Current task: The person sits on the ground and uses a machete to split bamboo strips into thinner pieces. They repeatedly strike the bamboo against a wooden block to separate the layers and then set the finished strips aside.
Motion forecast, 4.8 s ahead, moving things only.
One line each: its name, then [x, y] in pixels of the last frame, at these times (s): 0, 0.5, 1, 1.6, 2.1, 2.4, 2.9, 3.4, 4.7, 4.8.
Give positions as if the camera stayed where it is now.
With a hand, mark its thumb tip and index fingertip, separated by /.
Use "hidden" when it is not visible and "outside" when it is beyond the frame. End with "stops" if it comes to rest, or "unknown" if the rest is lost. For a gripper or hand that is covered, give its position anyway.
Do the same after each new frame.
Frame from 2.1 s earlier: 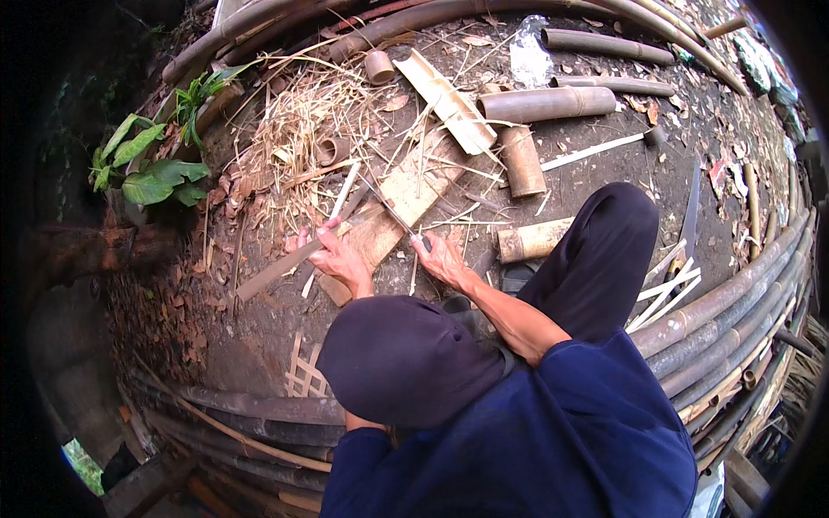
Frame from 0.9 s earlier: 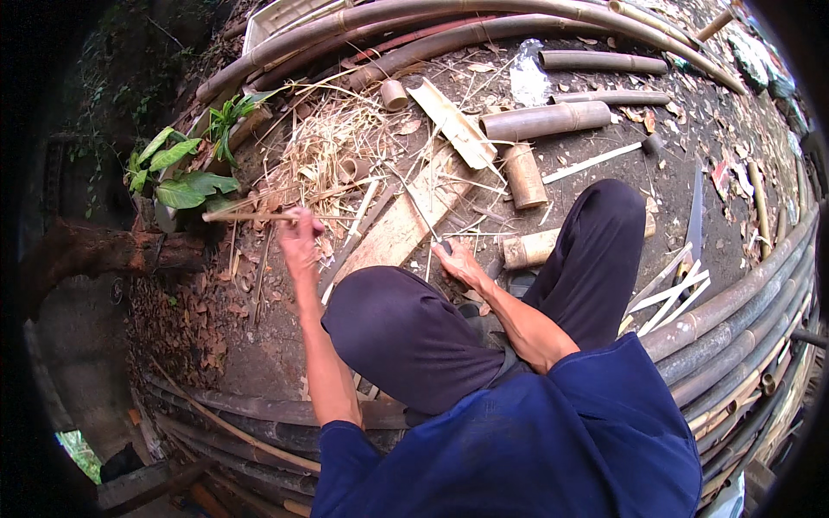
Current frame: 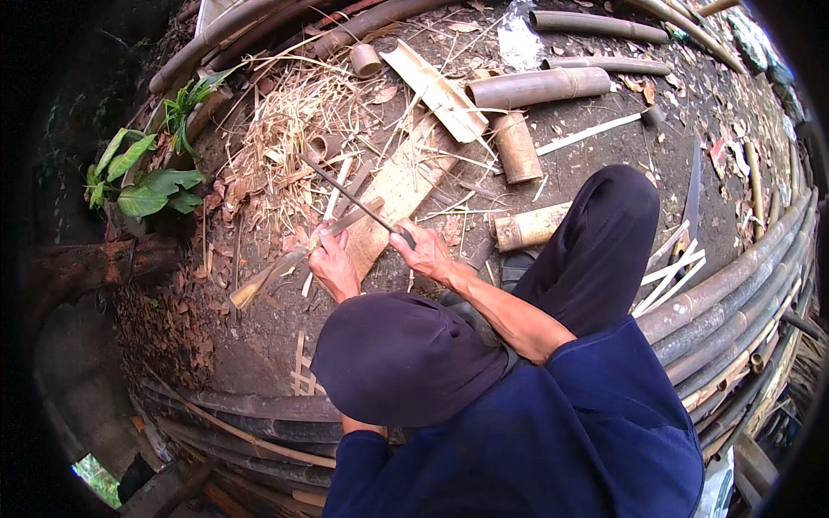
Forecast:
machete with black handle: [359, 203] [400, 205] [360, 213] [365, 220] [396, 210] [357, 189] [278, 101] [305, 56] [356, 148] [360, 146]
bamboo strip with split layers: [307, 251] [312, 246] [305, 256] [307, 255] [305, 238] [299, 222] [340, 176] [346, 162] [376, 173] [381, 170]
left hand: [322, 230]/[330, 223] [328, 225]/[336, 218] [321, 235]/[329, 227] [323, 235]/[333, 230] [303, 223]/[299, 213] [262, 207]/[266, 194] [341, 163]/[331, 138] [350, 154]/[345, 127] [363, 175]/[398, 175] [368, 174]/[401, 175]
right hand: [397, 238]/[402, 238] [415, 234]/[421, 233] [400, 243]/[405, 241] [404, 245]/[408, 244] [421, 235]/[431, 233] [383, 228]/[394, 194] [329, 201]/[300, 143] [387, 157]/[392, 144] [405, 189]/[411, 217] [408, 187]/[413, 215]

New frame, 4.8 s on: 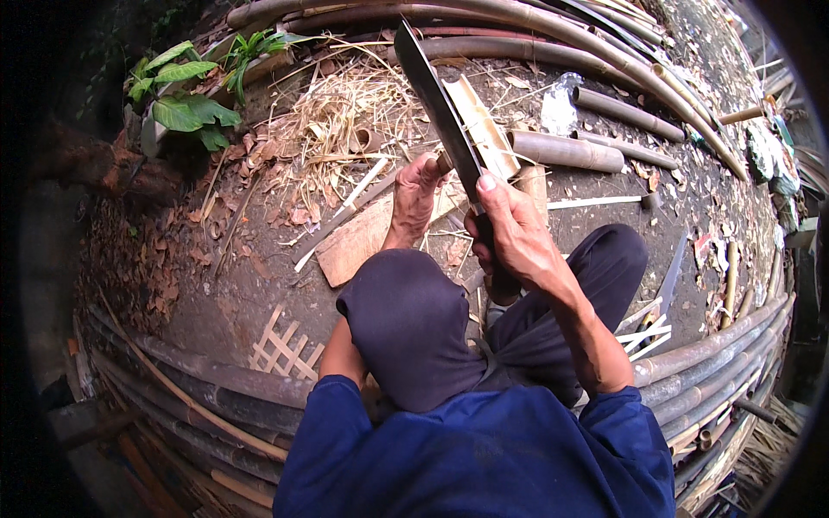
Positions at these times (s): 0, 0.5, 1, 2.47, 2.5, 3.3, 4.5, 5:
machete with black handle: [453, 133] [448, 136] [433, 116] [444, 125] [444, 125] [439, 111] [391, 172] [361, 192]
bamboo strip with split layers: [439, 166] [437, 165] [434, 162] [432, 152] [430, 151] [443, 130] [403, 173] [378, 188]
left hand: [432, 163]/[450, 177] [431, 164]/[452, 172] [426, 157]/[445, 169] [362, 100]/[356, 84] [359, 73]/[353, 58] [341, 72]/[348, 61] [335, 163]/[358, 186] [310, 161]/[341, 184]
right hand: [484, 175]/[468, 203] [479, 182]/[456, 177] [469, 186]/[458, 155] [448, 156]/[459, 132] [442, 158]/[457, 129] [455, 171]/[456, 171] [415, 221]/[423, 213] [390, 248]/[400, 218]

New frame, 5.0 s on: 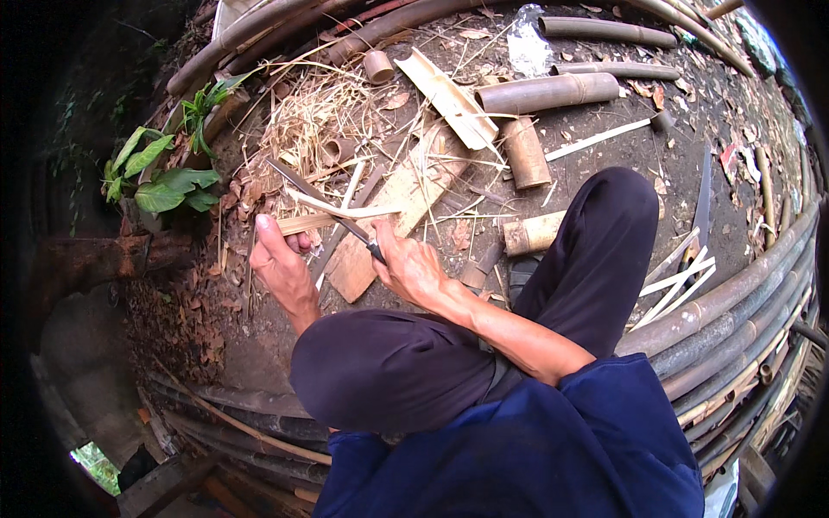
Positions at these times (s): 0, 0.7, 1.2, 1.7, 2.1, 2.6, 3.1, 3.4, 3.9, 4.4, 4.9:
machete with black handle: [334, 214] [366, 124] [382, 102] [351, 217] [368, 204] [381, 160] [403, 138] [416, 139] [423, 155] [390, 175] [413, 195]
bamboo strip with split layers: [334, 215] [424, 106] [456, 126] [334, 225] [329, 194] [367, 152] [395, 108] [400, 107] [399, 122] [369, 142] [389, 142]
left hand: [256, 219]/[298, 224] [258, 231]/[303, 235] [268, 248]/[294, 257] [268, 240]/[296, 243] [289, 177]/[289, 172] [333, 74]/[346, 91] [400, 46]/[395, 63] [394, 59]/[395, 73] [375, 90]/[378, 107] [356, 71]/[358, 59] [378, 68]/[376, 86]
right hand: [381, 259]/[382, 225] [393, 216]/[392, 193] [405, 207]/[406, 188] [401, 261]/[406, 242] [401, 240]/[408, 227] [419, 196]/[424, 190] [439, 173]/[447, 167] [445, 168]/[446, 157] [446, 177]/[443, 164] [440, 200]/[436, 188] [451, 222]/[442, 200]

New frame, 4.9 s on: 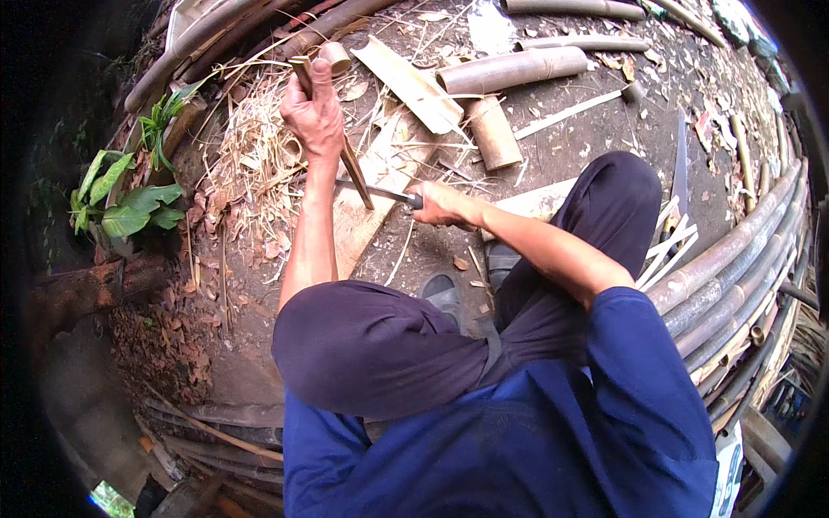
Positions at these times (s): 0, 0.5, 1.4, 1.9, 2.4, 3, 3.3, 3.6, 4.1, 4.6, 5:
machete with black handle: [373, 192] [384, 212] [454, 238] stops
bamboo strip with split layers: [338, 140] [234, 176] [372, 205] [360, 209] [365, 189] [496, 177] [628, 108] [674, 244] [663, 233] [656, 225] [656, 225]
left hand: [318, 64]/[319, 82] [150, 124]/[168, 137] [303, 250]/[288, 253] [302, 262]/[294, 274] [300, 225]/[289, 221] [381, 144]/[401, 132] [167, 112]/[193, 73] [265, 183]/[256, 162] [317, 290]/[317, 282] [325, 295]/[325, 290] [330, 303]/[330, 300]
right hand: [415, 214]/[404, 193] [404, 209]/[402, 173] [474, 149]/[485, 126] [462, 162]/[494, 152] [465, 132]/[492, 117] [549, 179]/[576, 167] [645, 211]/[643, 210] [643, 259]/[633, 260] [626, 245]/[618, 247] [601, 239]/[601, 243] [608, 252]/[617, 255]

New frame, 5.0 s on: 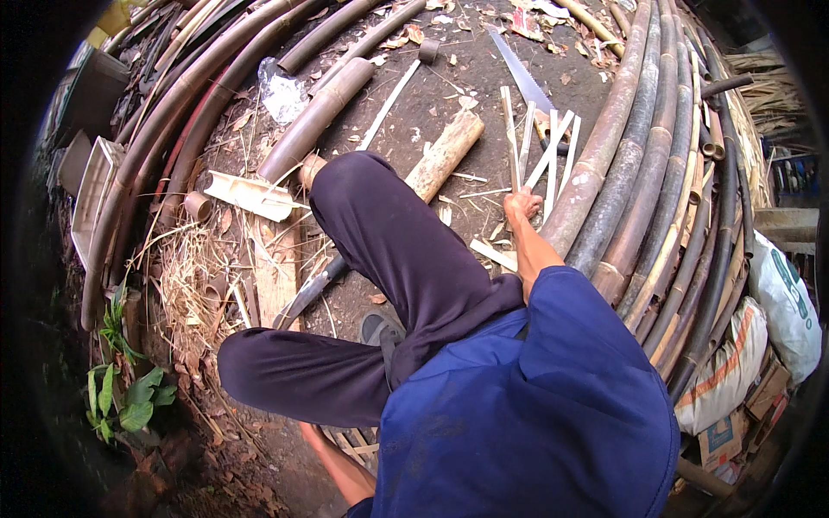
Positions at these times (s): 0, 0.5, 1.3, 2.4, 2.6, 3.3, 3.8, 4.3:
machete with black handle: [308, 293] [308, 293] [308, 293] [266, 325] [244, 307] [193, 373] [246, 318] [190, 372]
bamboo strip with dark outer skin: [250, 298] [250, 298] [250, 298] [191, 376] [186, 371] [182, 375] [185, 369] [182, 377]
thin pale bamboo strip: [512, 145] [528, 141] hidden [509, 146] stops
left hand: [313, 386]/[313, 384] [320, 383]/[321, 382] [298, 350]/[297, 352] [170, 417]/[173, 406] [162, 399]/[169, 388] [174, 416]/[193, 404] [177, 416]/[195, 406] [178, 412]/[184, 402]
right hand: [512, 196]/[524, 192] [521, 194]/[534, 188] [307, 184]/[302, 181] [323, 312]/[335, 293] [325, 310]/[319, 290] [247, 367]/[262, 361] [290, 322]/[304, 315] [250, 361]/[262, 355]

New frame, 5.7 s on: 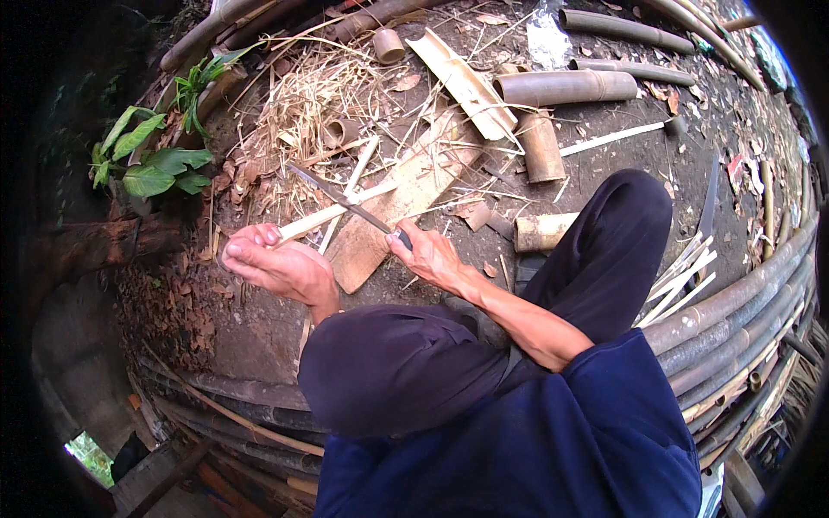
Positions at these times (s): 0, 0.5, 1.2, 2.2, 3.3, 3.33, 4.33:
machete with black handle: [352, 207] [397, 214] [340, 222] [416, 202] [345, 215] [338, 221] [410, 208]
left hand: [225, 247]/[250, 245] [233, 245]/[256, 244] [225, 268]/[261, 263] [210, 248]/[244, 212] [234, 220]/[257, 210] [236, 228]/[259, 218] [236, 230]/[257, 224]
right hand: [383, 245]/[393, 243] [421, 230]/[431, 229] [374, 254]/[385, 252] [430, 222]/[438, 226] [390, 244]/[401, 247] [378, 253]/[390, 255] [418, 228]/[427, 232]

